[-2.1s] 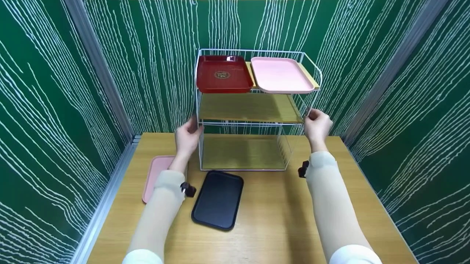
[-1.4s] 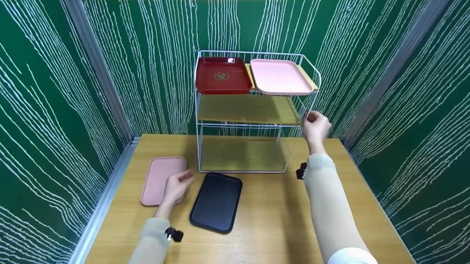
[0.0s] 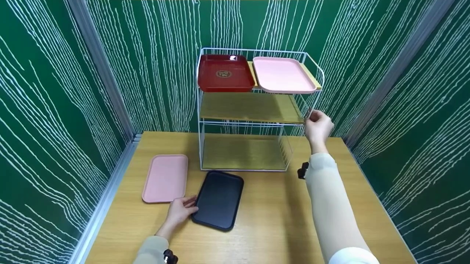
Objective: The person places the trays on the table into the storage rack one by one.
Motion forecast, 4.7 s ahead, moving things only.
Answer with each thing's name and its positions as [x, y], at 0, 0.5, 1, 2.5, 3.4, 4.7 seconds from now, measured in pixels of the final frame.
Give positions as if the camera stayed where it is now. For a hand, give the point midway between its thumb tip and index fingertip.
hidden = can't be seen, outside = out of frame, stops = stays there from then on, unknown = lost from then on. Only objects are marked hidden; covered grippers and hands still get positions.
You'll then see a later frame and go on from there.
black rectangular tray: [218, 200] [218, 200] [218, 201] [216, 200] [222, 197] [236, 164]
left hand: [206, 201] [205, 202] [204, 203] [201, 201] [205, 196] [216, 169]

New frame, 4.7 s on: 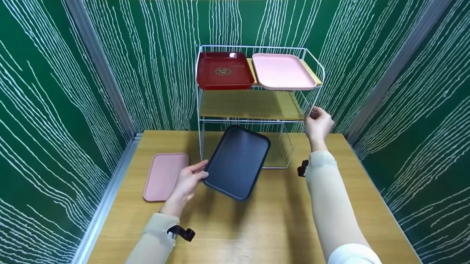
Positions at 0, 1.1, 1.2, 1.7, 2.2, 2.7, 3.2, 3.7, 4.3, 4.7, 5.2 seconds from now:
black rectangular tray: [236, 162] [248, 136] [249, 134] [250, 124] [251, 116] [252, 114] [252, 114] [254, 113] [255, 106] stops
left hand: [217, 167] [230, 145] [231, 144] [235, 133] [238, 124] [238, 119] [242, 124] [246, 125] [249, 120] [251, 118] [253, 117]

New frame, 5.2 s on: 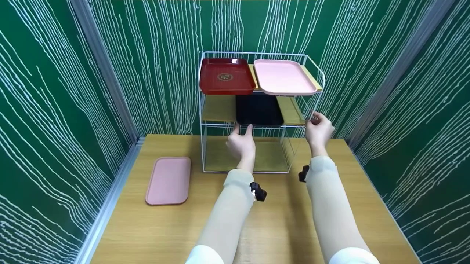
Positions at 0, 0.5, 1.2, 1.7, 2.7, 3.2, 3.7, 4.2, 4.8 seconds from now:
left hand: [254, 122] [254, 121] [252, 124] [247, 139] [196, 169] [159, 188] [155, 192] stops

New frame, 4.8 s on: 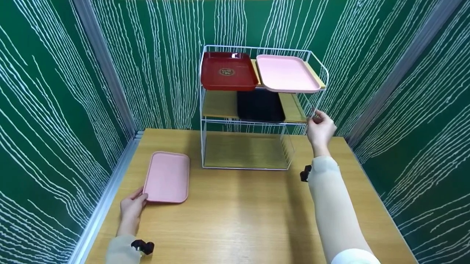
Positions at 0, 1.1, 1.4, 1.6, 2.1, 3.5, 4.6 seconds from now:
dusty pink rectangular tray: [167, 177] [187, 192] [195, 193] [204, 193] [219, 182] [242, 156] [244, 156]
left hand: [155, 189] [170, 197] [179, 196] [186, 194] [202, 186] [235, 167] [241, 171]

